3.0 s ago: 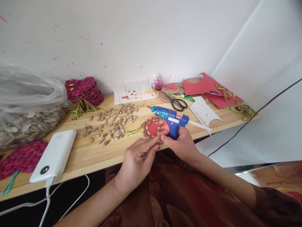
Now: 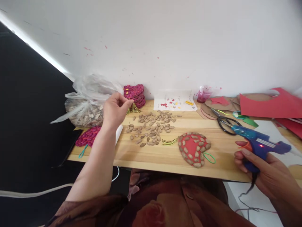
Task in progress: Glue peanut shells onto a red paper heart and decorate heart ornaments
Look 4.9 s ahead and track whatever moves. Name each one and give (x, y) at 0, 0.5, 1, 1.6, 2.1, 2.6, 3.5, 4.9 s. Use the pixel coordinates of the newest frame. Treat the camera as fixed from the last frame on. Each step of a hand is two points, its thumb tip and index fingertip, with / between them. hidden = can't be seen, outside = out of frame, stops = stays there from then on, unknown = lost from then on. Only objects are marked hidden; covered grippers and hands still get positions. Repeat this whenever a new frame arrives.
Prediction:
blue hot glue gun: (260, 143) (257, 143) (258, 141) (253, 152) (253, 155) (251, 155) hidden (241, 134)
right hand: (237, 150)/(238, 144) (235, 150)/(236, 143) (238, 148)/(237, 143) (229, 172)/(222, 157) (228, 176)/(224, 172) (221, 172)/(230, 184) unknown

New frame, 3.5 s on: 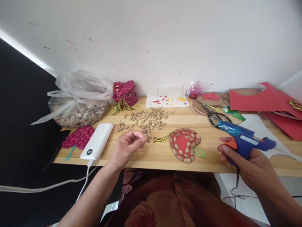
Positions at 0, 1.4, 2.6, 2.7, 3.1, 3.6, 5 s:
blue hot glue gun: hidden (226, 128) (229, 136) (231, 135) (230, 135) (231, 134) (217, 135)
left hand: (146, 139)/(142, 139) (177, 160)/(173, 137) (176, 155)/(184, 130) (177, 155)/(183, 131) (185, 149)/(187, 130) (132, 121)/(136, 121) (170, 140)/(170, 141)

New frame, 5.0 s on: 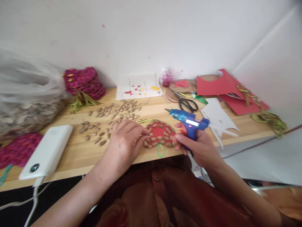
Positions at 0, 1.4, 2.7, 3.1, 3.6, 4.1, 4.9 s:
blue hot glue gun: (190, 122) (198, 124) (204, 119) (196, 124) (202, 125) (214, 119) (208, 121)
left hand: (146, 133)/(146, 135) (180, 148)/(181, 145) (172, 142)/(169, 135) (180, 146)/(177, 139) (174, 142)/(175, 136) (155, 132)/(154, 131) (157, 130)/(160, 130)
right hand: (182, 134)/(182, 129) (181, 142)/(184, 132) (187, 132)/(191, 126) (179, 142)/(183, 136) (184, 142)/(187, 136) (196, 127)/(200, 124) (194, 128)/(195, 126)

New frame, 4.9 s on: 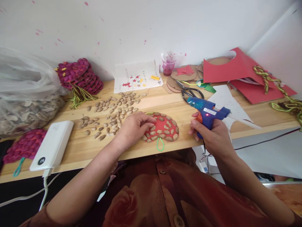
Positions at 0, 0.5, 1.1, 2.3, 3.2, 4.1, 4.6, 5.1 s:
left hand: (151, 123)/(155, 123) (150, 128)/(150, 129) (148, 124)/(147, 128) (150, 126)/(153, 126) (149, 126)/(154, 126) (146, 125)/(148, 125) (150, 126)/(150, 129) (149, 124)/(148, 129)

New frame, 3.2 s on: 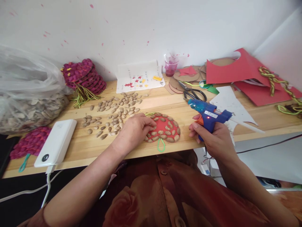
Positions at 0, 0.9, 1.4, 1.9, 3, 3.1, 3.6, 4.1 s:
blue hot glue gun: (208, 113) (208, 114) (208, 113) (208, 114) (208, 114) (209, 115) (205, 123) (204, 123)
left hand: (150, 126)/(156, 126) (147, 125)/(150, 125) (151, 127)/(152, 130) stops
right hand: (192, 122)/(193, 119) (192, 121)/(194, 119) (192, 122)/(194, 119) (192, 122)/(194, 119) (193, 122)/(194, 120) (194, 123)/(194, 121) (190, 131)/(189, 129) (190, 131)/(189, 129)

